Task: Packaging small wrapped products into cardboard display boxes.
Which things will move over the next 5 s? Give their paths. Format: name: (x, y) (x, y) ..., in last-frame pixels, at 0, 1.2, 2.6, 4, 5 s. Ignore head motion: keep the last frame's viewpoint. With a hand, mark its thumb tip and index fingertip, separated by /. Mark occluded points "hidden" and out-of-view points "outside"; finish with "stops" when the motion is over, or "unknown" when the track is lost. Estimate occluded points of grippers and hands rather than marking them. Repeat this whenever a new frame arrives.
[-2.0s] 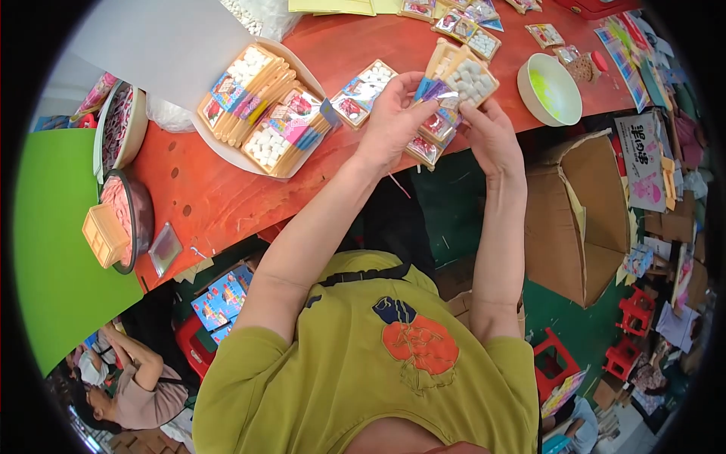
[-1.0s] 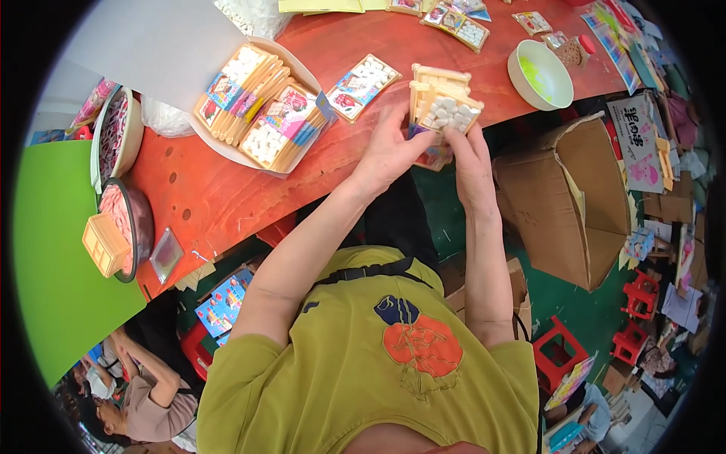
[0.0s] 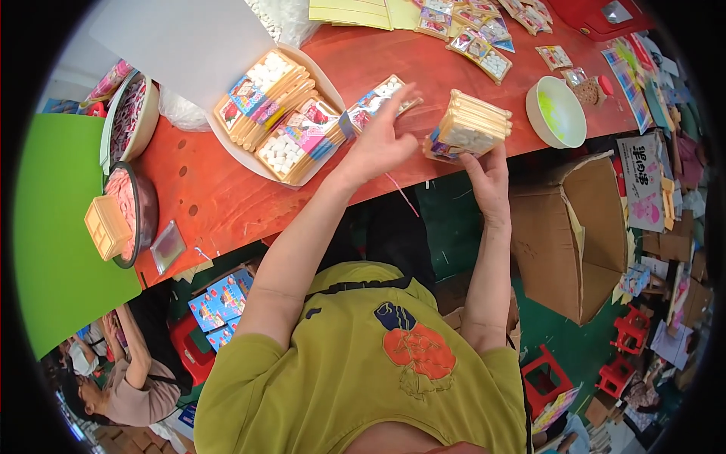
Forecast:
stack of wrapped candy trays: (468, 128) (461, 167) (422, 125) (411, 108) (460, 127)
small stack of wrapped candy trays: (380, 102) (424, 135) hidden hidden hidden
wrapped candy tray: (480, 54) (480, 54) (480, 54) (468, 76) hidden
left hand: (414, 136)/(412, 91) (417, 133)/(410, 116) (430, 161)/(403, 104) (423, 138)/(400, 98) (474, 141)/(465, 105)
right hand: (461, 154)/(474, 125) (468, 188)/(459, 157) (426, 158)/(430, 126) (498, 78)/(481, 62) (472, 134)/(464, 119)

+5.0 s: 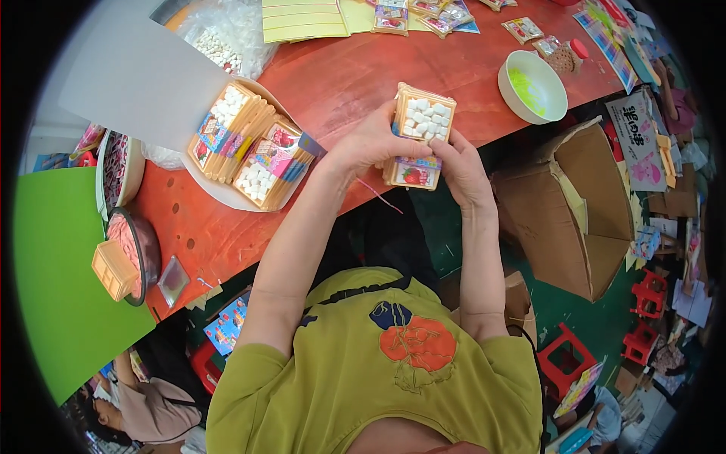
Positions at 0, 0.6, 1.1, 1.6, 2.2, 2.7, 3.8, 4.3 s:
stack of wrapped candy trays: (419, 134) (420, 133) (406, 144) (395, 139) (397, 147) (379, 184) (328, 244) (292, 207)
left hand: (431, 148)/(422, 109) (384, 112)/(383, 116) (389, 136)/(382, 131) (403, 192)/(371, 124) (396, 176)/(376, 127) (387, 220)/(381, 170) (299, 255)/(288, 230) (253, 233)/(244, 227)
right hand: (432, 140)/(425, 123) (431, 124)/(425, 123) (410, 139)/(406, 130) (399, 173)/(406, 125) (392, 176)/(405, 124) (381, 201)/(387, 170) (335, 257)/(332, 225) (305, 196)/(292, 186)

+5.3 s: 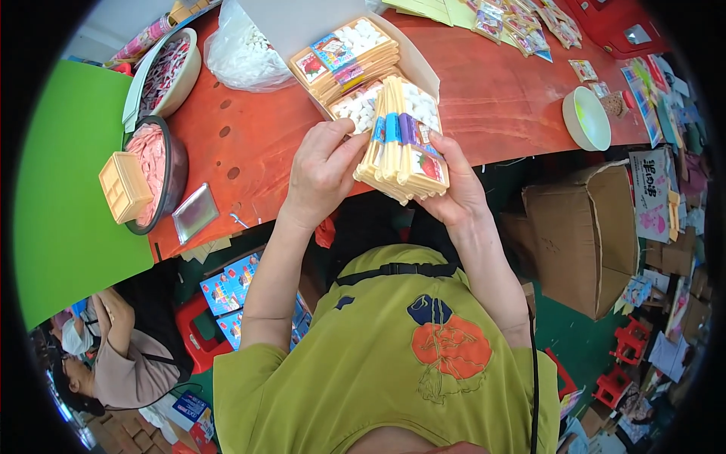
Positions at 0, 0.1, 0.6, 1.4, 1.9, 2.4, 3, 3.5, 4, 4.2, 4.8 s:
stack of wrapped candy trays: (403, 142) (403, 140) (395, 124) (396, 117) (397, 109) (377, 119) (374, 116) (374, 107) (370, 103) (369, 106) (356, 114)
cardboard display box with open lid: (361, 77) (361, 77) (361, 77) (361, 77) (361, 77) (361, 77) (361, 77) (361, 77) (361, 77) (361, 77) (348, 92)
left hand: (354, 152)/(361, 136) (353, 153)/(360, 136) (368, 176)/(354, 146) (371, 168)/(363, 146) (394, 167)/(378, 147) (374, 165)/(362, 154) (372, 166)/(360, 165) (376, 158)/(365, 154) (374, 156)/(365, 147) (374, 155)/(364, 135) (352, 161)/(343, 135)
right hand: (434, 131)/(407, 123) (435, 130)/(409, 123) (427, 117)/(406, 110) (428, 106)/(406, 102) (427, 96)/(407, 89) (400, 97)/(389, 93) (398, 102)/(391, 97) (390, 94)/(384, 93) (388, 95)/(378, 92) (385, 100)/(376, 100) (411, 125)/(417, 94)

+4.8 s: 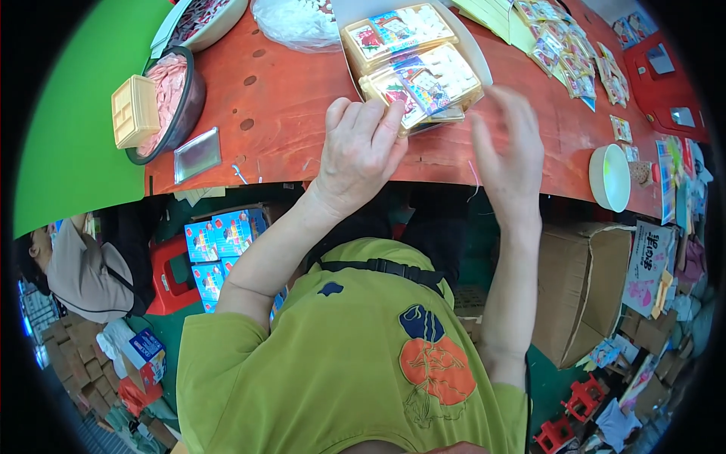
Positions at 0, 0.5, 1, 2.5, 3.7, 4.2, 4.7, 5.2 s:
stack of wrapped candy trays: (421, 87) (402, 95) (407, 94) (415, 85) (402, 105) stops
cardboard display box with open lid: (413, 64) (407, 67) (404, 69) (420, 60) (432, 71) (435, 75) (438, 71) (435, 68)
left hand: (398, 135)/(401, 104) (378, 141)/(376, 106) (444, 125)/(448, 102) (388, 150)/(358, 118) (375, 138)/(360, 95) (382, 82)/(387, 48) (399, 81)/(402, 53) (444, 85)/(441, 52)
right hand: (474, 119)/(489, 91) (468, 128)/(455, 83) (471, 122)/(464, 103) (421, 112)/(397, 68) (406, 51)/(421, 26) (404, 55)/(408, 32) (418, 52)/(421, 25) (481, 36)/(474, 10)

